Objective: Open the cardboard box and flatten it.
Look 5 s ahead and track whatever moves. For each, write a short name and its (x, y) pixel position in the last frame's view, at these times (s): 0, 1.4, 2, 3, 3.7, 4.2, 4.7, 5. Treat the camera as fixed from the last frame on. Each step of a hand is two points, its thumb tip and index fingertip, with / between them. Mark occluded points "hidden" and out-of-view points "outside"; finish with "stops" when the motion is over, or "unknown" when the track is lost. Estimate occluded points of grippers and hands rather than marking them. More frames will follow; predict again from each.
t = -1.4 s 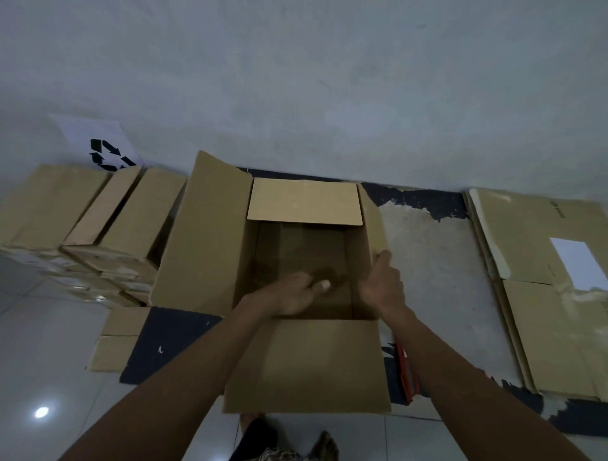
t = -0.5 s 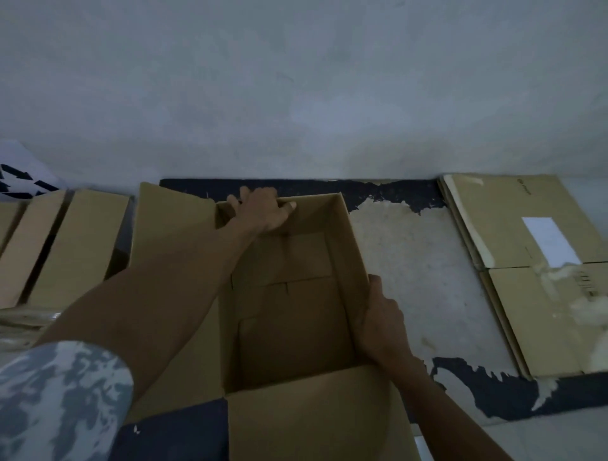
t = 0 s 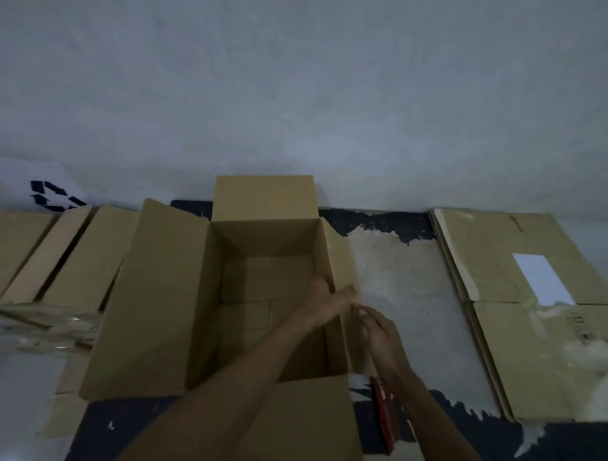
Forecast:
cardboard box with blank white label: (266, 304) (247, 291) (274, 300) (266, 299) stops
left hand: (356, 289)/(342, 288) (205, 267)/(228, 267) (212, 257)/(234, 254) (202, 280)/(202, 284) (251, 350)/(243, 325) (251, 358)/(241, 336) (244, 330)/(241, 318) (249, 288)/(245, 267)
right hand: (360, 313)/(350, 304) (263, 288)/(258, 255) (320, 293)/(328, 311) (325, 276)/(337, 265) (266, 339)/(281, 310) (268, 366)/(283, 336) (265, 366)/(281, 338) (268, 358)/(282, 340)

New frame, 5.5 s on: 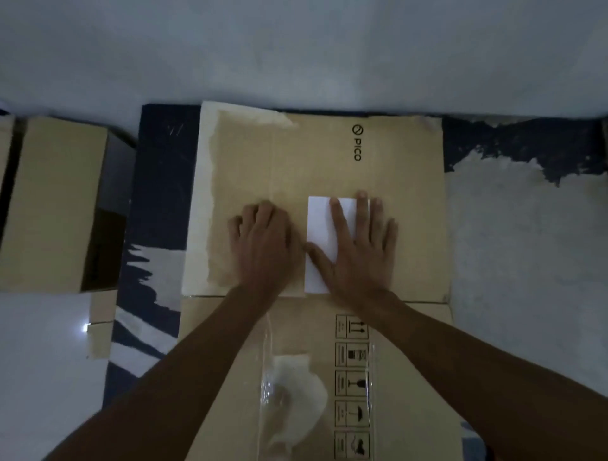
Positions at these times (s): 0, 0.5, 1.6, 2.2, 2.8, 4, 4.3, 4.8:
cardboard box with blank white label: (318, 290) (321, 258) (318, 277) (314, 321) outside outside outside outside
left hand: (286, 233)/(280, 224) (312, 150)/(295, 114) (227, 188)/(192, 189) (212, 239)/(194, 223) (213, 281)/(211, 223) outside outside outside
right hand: (311, 243)/(339, 202) (325, 166)/(346, 130) (398, 247)/(457, 232) (428, 246)/(424, 240) outside outside outside outside

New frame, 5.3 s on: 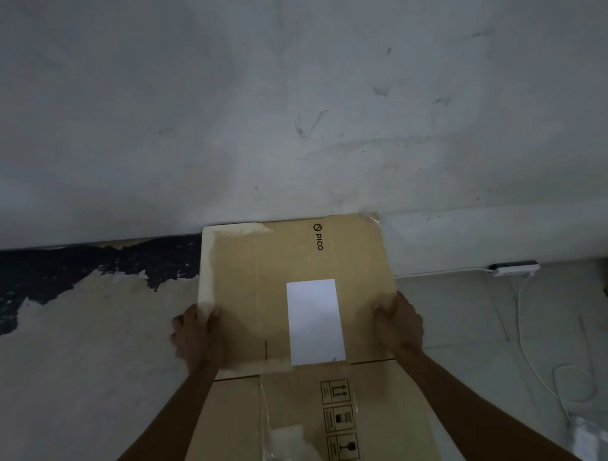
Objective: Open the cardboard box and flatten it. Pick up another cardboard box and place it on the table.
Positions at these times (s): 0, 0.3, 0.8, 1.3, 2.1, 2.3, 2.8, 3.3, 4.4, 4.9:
cardboard box with blank white label: (304, 347) (303, 347) (302, 351) (313, 333) stops
left hand: (215, 312)/(195, 309) (217, 311)/(206, 300) (206, 328)/(179, 309) outside outside outside outside outside outside outside
right hand: (374, 307)/(388, 300) (346, 310)/(399, 292) (347, 315)/(371, 278) (157, 435)/(151, 413) outside outside outside outside outside outside

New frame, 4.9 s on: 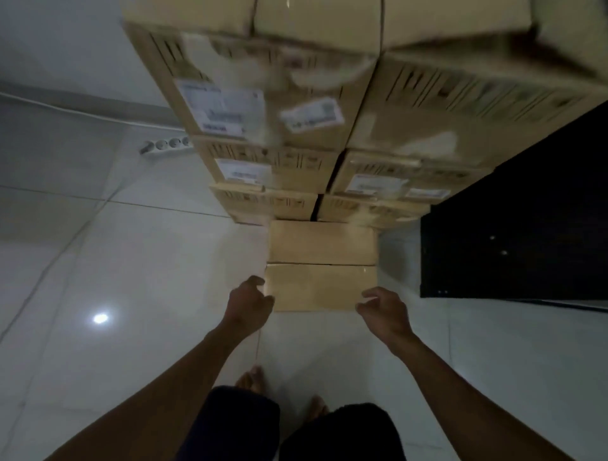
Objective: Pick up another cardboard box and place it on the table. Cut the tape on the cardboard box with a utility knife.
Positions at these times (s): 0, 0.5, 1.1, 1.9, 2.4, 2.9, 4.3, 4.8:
taped cardboard box with barcode labels: (321, 266) (320, 268) (320, 294) hidden hidden hidden outside hidden
left hand: (270, 297)/(263, 285) (288, 272)/(280, 261) (271, 279)/(270, 274) unknown
right hand: (356, 307)/(360, 297) (350, 272)/(352, 267) (372, 294)/(368, 293) unknown

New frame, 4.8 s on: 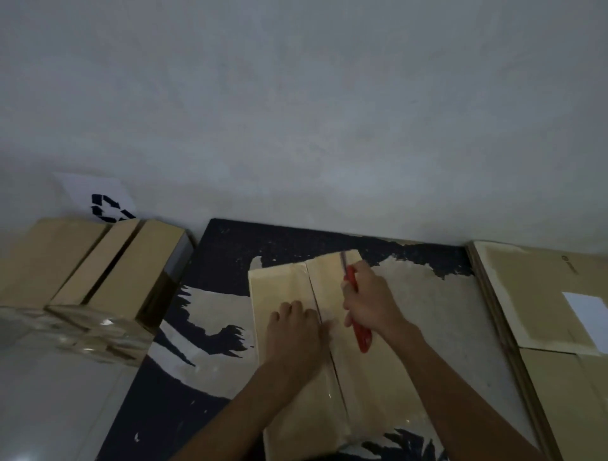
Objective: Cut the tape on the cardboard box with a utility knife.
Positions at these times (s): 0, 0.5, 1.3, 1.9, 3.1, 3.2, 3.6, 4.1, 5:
taped cardboard box with barcode labels: (333, 356) (323, 356) (322, 359) (324, 354) (328, 361) (327, 362) (330, 367) (324, 375) (325, 380)
red utility knife: (355, 304) (316, 306) (319, 310) (338, 376) outside outside outside outside outside
left hand: (326, 315)/(309, 317) (284, 272)/(286, 269) (283, 271)/(284, 267) (285, 272)/(285, 268) (308, 357)/(311, 331) (307, 359)/(311, 333) outside/(315, 378) outside/(305, 418) outside/(314, 432)
right hand: (344, 278)/(346, 276) (307, 288)/(309, 284) (300, 279)/(305, 271) (326, 355)/(328, 353) outside outside outside outside outside/(367, 452)

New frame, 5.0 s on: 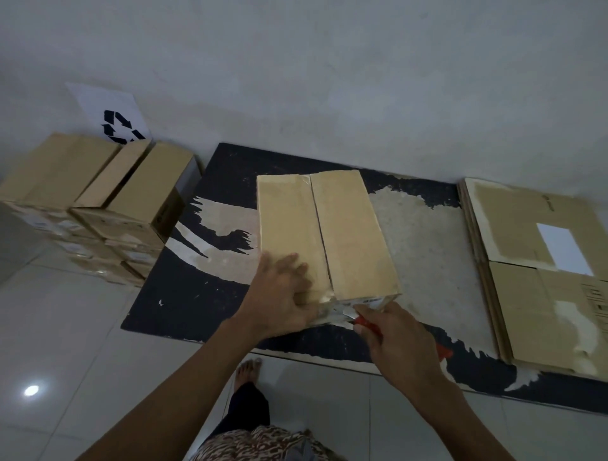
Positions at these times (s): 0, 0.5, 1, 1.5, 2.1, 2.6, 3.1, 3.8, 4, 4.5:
taped cardboard box with barcode labels: (325, 245) (325, 244) (326, 245) (326, 248) (323, 249) (302, 260) (323, 269) (346, 243) (353, 243) (352, 241)
red utility knife: (389, 335) (403, 336) (395, 333) (388, 330) (416, 291) (368, 306) (387, 252) (393, 290) (396, 307) (370, 332)
left hand: (322, 302)/(313, 288) (345, 264)/(331, 274) (343, 265)/(330, 273) (344, 268)/(331, 276) (303, 254)/(265, 229) (273, 238)/(265, 211) (317, 220)/(339, 194) (320, 262)/(293, 234) (329, 266)/(306, 224) (319, 284)/(310, 265)
right hand: (355, 324)/(354, 303) (367, 319)/(368, 300) (358, 325)/(358, 303) (351, 313)/(353, 302) (392, 285)/(400, 297) (347, 314)/(363, 329) (359, 260)/(398, 221) (371, 285)/(407, 290) (373, 301)/(405, 308) (332, 308)/(340, 305)

